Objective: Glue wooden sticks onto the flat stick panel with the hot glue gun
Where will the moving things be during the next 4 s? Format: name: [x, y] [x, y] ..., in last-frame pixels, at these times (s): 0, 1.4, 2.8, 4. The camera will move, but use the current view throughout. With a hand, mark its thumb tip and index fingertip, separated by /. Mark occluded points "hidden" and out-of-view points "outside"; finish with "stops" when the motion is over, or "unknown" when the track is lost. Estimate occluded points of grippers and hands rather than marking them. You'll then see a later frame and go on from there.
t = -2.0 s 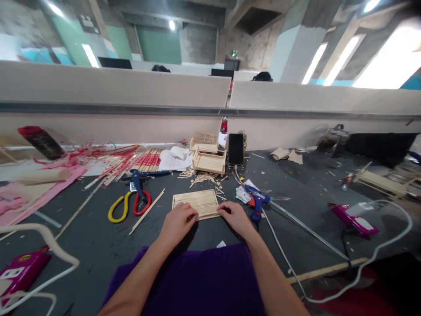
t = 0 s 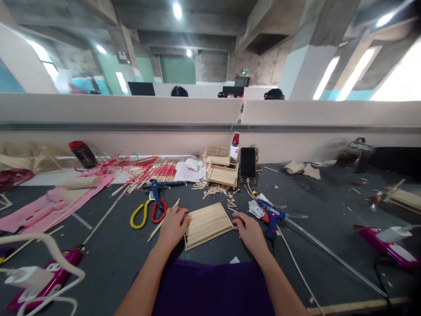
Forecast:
flat wooden stick panel: [208, 225] [204, 229] [211, 224] [212, 245]
left hand: [189, 216]/[189, 213] [192, 219]/[193, 216] [186, 209]/[180, 196] [196, 227]/[196, 231]
right hand: [238, 220]/[231, 216] [228, 220]/[232, 222] [233, 215]/[234, 204] [221, 218]/[219, 223]

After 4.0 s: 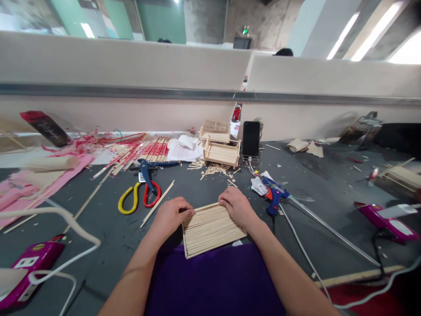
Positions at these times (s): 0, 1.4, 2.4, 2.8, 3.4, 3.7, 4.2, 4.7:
flat wooden stick panel: [212, 228] [208, 220] stops
left hand: [193, 211]/[194, 215] [184, 205]/[184, 203] [186, 201]/[188, 204] [185, 201]/[187, 204] [185, 201]/[188, 203] [186, 201]/[188, 204] [184, 202]/[185, 202] [182, 203]/[184, 203]
right hand: [221, 200]/[219, 205] [233, 196]/[232, 200] [227, 195]/[223, 200] [227, 195]/[223, 199] [226, 195]/[223, 199] [229, 195]/[225, 199] stops

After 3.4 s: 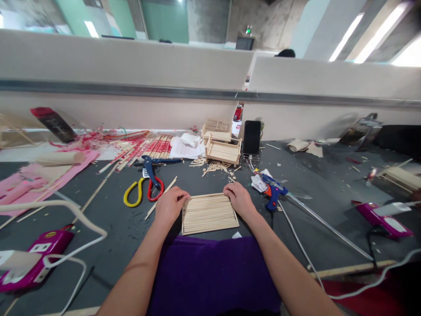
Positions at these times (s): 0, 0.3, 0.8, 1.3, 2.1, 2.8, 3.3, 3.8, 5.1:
blue hot glue gun: [274, 190] [274, 190] [274, 190] [274, 190] [274, 190] [286, 183] [259, 195] hidden [237, 200]
right hand: [227, 191]/[224, 195] [229, 191]/[226, 195] [229, 190]/[226, 194] [230, 191]/[227, 194] [273, 197]/[277, 205] [279, 192]/[281, 196] [253, 208]/[251, 200] unknown

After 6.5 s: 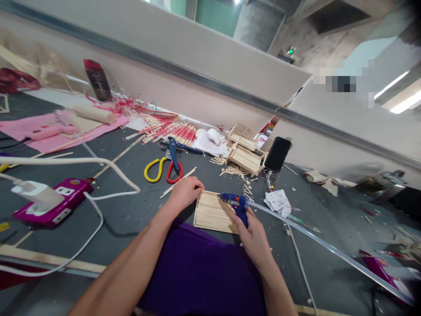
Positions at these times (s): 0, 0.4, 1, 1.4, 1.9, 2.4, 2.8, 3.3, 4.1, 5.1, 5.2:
blue hot glue gun: [239, 205] [233, 203] [225, 201] [223, 201] [229, 202] [292, 208] [289, 203] [288, 207] stops
right hand: [236, 216]/[234, 201] [230, 215]/[228, 202] [222, 213]/[221, 199] [220, 213]/[219, 199] [226, 214]/[224, 201] [293, 207]/[280, 215] [283, 203]/[284, 214] [249, 196]/[246, 198] [247, 197]/[243, 199] stops

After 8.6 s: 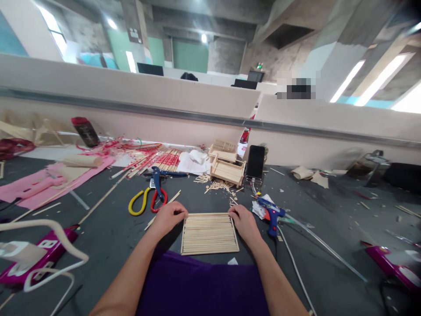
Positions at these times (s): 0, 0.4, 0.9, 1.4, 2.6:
right hand: [233, 212]/[229, 215] [232, 213]/[229, 215] [235, 213]/[229, 213] [233, 214]/[227, 215] [241, 214]/[238, 215]

